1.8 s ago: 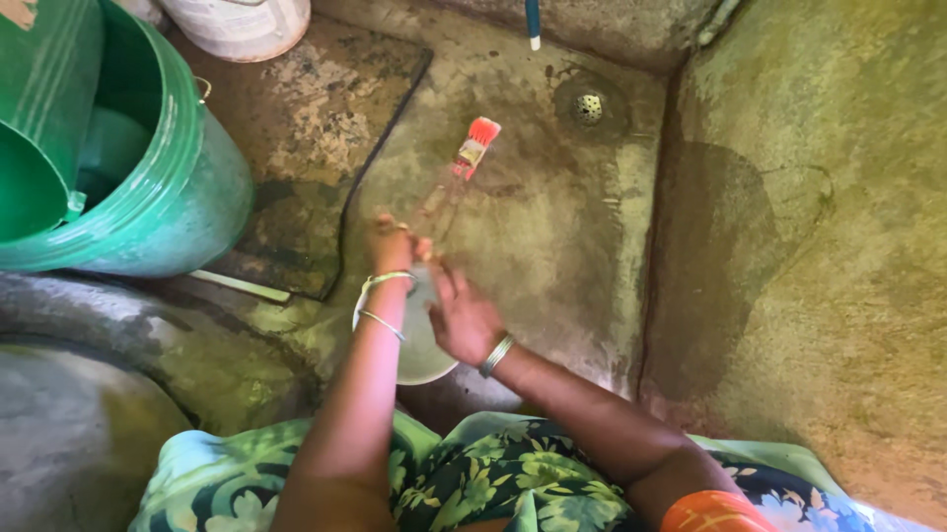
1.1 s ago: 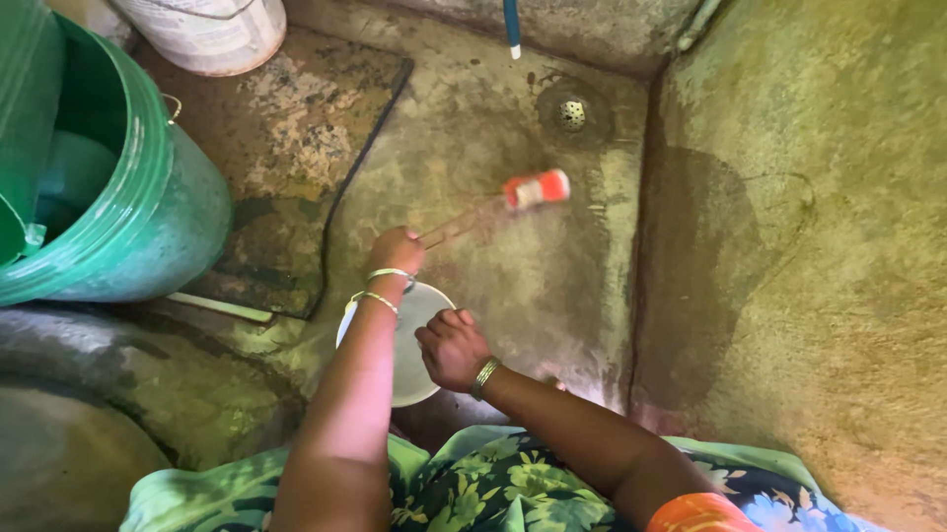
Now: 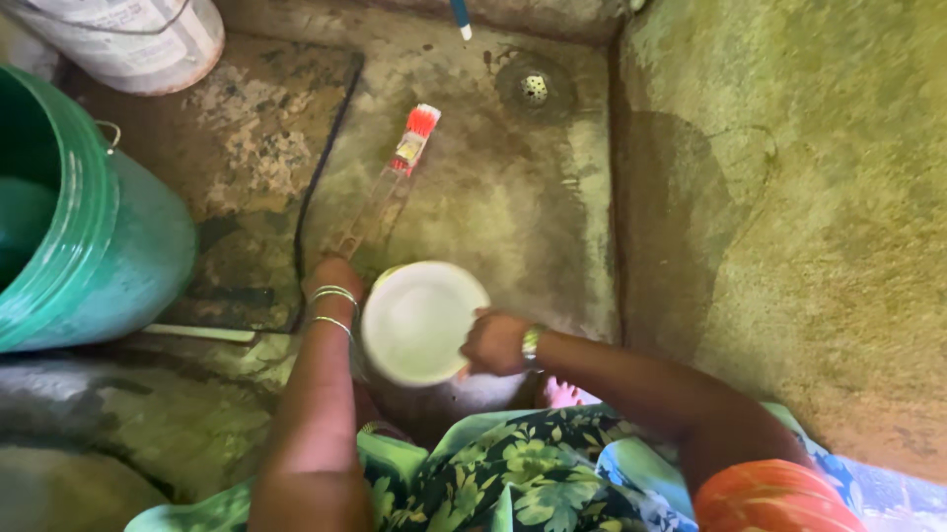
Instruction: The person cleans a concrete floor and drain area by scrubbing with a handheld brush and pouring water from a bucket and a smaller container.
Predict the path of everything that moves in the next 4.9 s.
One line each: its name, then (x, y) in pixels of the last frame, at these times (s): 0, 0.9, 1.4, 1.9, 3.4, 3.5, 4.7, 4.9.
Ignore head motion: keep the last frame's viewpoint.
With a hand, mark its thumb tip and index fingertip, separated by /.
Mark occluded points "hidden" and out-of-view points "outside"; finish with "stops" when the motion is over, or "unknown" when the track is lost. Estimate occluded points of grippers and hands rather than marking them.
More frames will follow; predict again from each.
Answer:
long-handled brush with red and white bristles: (389, 182) (485, 219) (375, 239) (377, 246) (312, 258) (322, 219) (509, 268) (491, 261)
small white plastic bucket: (425, 324) (597, 284) (600, 287) (605, 292) (604, 288) (603, 287) (607, 291) (611, 290)
left hand: (353, 270)/(330, 251) (456, 308)/(451, 292) (397, 326)/(386, 320) (395, 341)/(385, 338) (282, 328)/(273, 329) (302, 276)/(297, 261) (474, 348)/(456, 318) (463, 345)/(450, 323)
right hand: (469, 380)/(482, 360) (558, 311)/(583, 318) (556, 308)/(578, 317) (559, 311)/(580, 318) (556, 309)/(575, 321) (556, 311)/(575, 323) (558, 311)/(573, 316) (560, 310)/(570, 312)

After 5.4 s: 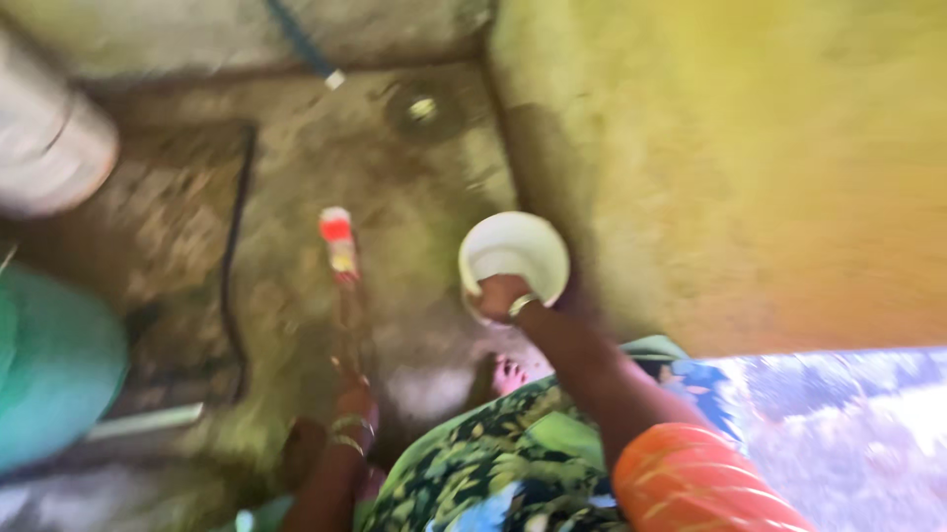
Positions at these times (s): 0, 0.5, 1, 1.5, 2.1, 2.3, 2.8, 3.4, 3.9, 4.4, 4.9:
long-handled brush with red and white bristles: (348, 296) (379, 307) (386, 318) (286, 340) (320, 303) (306, 303) (343, 281) (436, 279) (345, 281) (316, 272) (465, 252)
small white plastic bucket: (513, 266) (513, 259) (492, 251) (520, 258) stops
left hand: (368, 379)/(347, 367) (383, 388)/(383, 380) (400, 380)/(388, 380) (349, 392)/(344, 399) (362, 372)/(358, 380) (367, 367)/(338, 363) (360, 360)/(358, 369) (404, 352)/(382, 334) (378, 355)/(365, 350) (347, 340)/(346, 356) (437, 319)/(423, 290)
right hand: (468, 294)/(484, 291) (471, 297)/(489, 289) (474, 308)/(474, 287) (488, 298)/(494, 275) (487, 297)/(498, 285) (485, 296)/(497, 285) (486, 296)/(496, 283) (490, 296)/(496, 282) (487, 296)/(499, 287) (488, 295)/(495, 282) (488, 293)/(491, 282)

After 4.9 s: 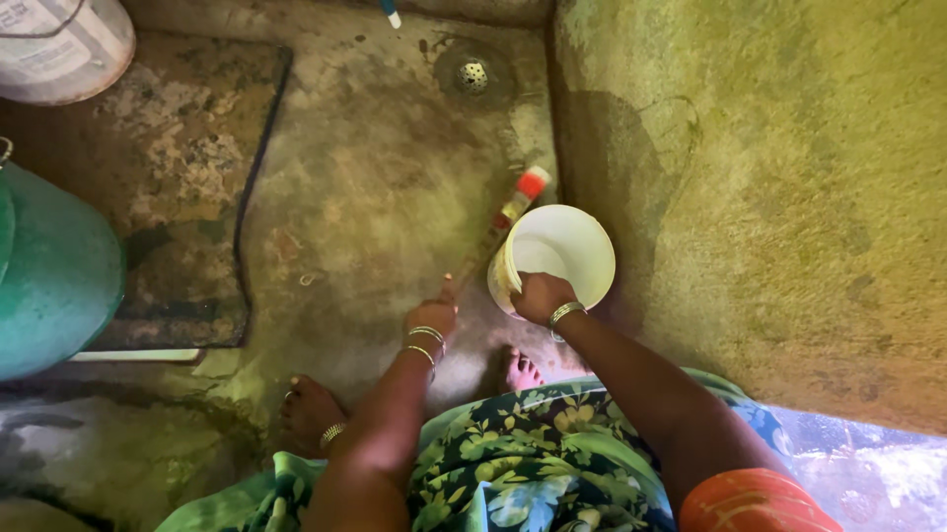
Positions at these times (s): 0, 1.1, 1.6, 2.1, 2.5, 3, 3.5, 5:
long-handled brush with red and white bristles: (490, 241) (391, 210) (426, 266) (296, 303) (400, 304) (439, 307) (295, 271) (297, 245)
left hand: (447, 305)/(437, 273) (381, 285)/(370, 288) (400, 341)/(389, 329) (354, 377)/(317, 359) (410, 413)/(387, 380) (425, 411)/(418, 390) (351, 371)/(340, 351) (335, 313)/(330, 323)

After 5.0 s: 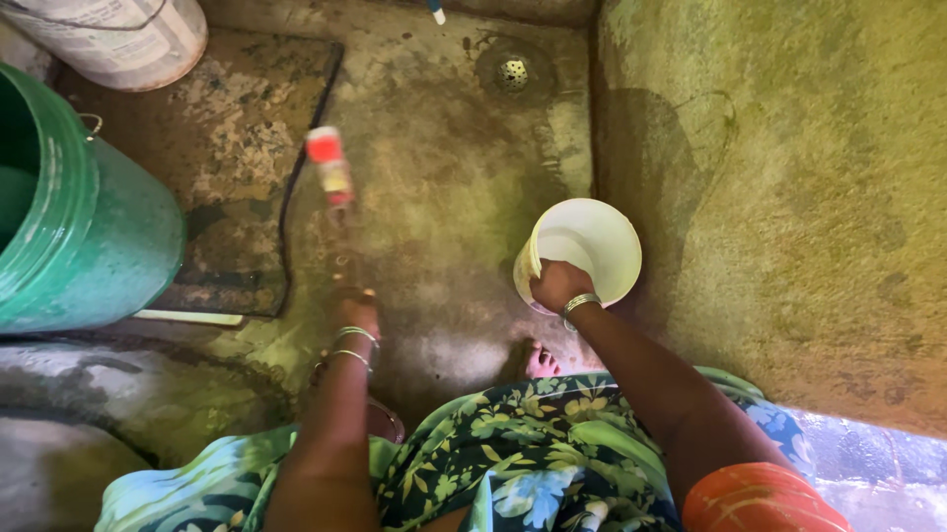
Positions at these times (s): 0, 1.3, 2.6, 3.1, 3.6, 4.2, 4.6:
long-handled brush with red and white bristles: (342, 223) (392, 226) (517, 211) (378, 149) (506, 200) (398, 226) (410, 239)
left hand: (373, 289)/(367, 299) (386, 299)/(381, 316) (476, 264)/(475, 238) (401, 211)/(392, 216) (471, 265)/(464, 240) (407, 315)/(391, 286) (396, 315)/(388, 329)

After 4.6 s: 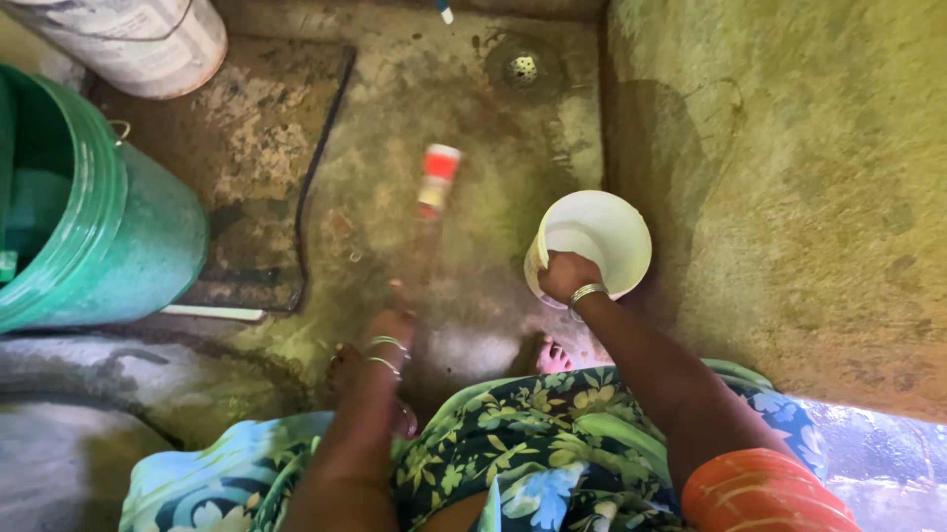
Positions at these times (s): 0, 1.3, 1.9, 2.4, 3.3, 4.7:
long-handled brush with red and white bristles: (423, 235) (488, 251) (461, 244) (352, 232) (387, 236) (369, 229)
left hand: (411, 309)/(403, 323) (445, 331)/(442, 295) (442, 323)/(434, 319) (383, 305)/(382, 322) (410, 306)/(402, 314) (393, 304)/(386, 317)

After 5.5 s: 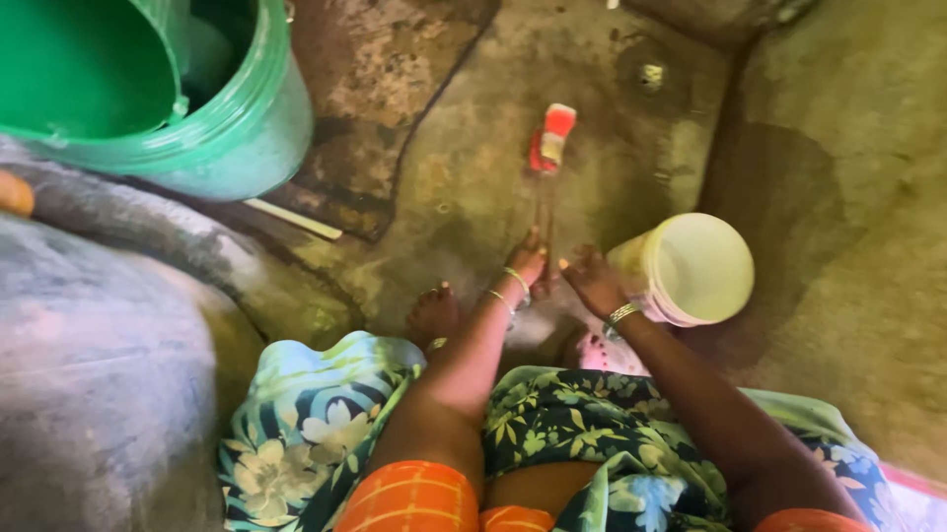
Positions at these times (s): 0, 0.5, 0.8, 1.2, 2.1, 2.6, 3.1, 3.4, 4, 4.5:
long-handled brush with red and white bristles: (546, 192) (556, 164) (544, 102) (545, 68) (605, 27) (585, 25) (614, 37) (531, 13) (533, 17) (592, 44)
left hand: (540, 247)/(537, 229) (546, 208)/(557, 222) (514, 189)/(521, 204) (463, 148)/(456, 152) (466, 141)/(465, 133) (419, 162)/(404, 151) (398, 162)/(402, 147) (401, 170)/(400, 163) (403, 161)/(405, 144) (400, 170)/(402, 152)
right hand: (563, 266)/(582, 246) (552, 227)/(561, 217) (554, 176)/(566, 154) (575, 146)/(581, 117) (626, 87)/(625, 86) (641, 77)/(653, 85) (666, 88)/(663, 73) (572, 59)/(565, 47) (572, 61)/(565, 45) (617, 103)/(614, 81)

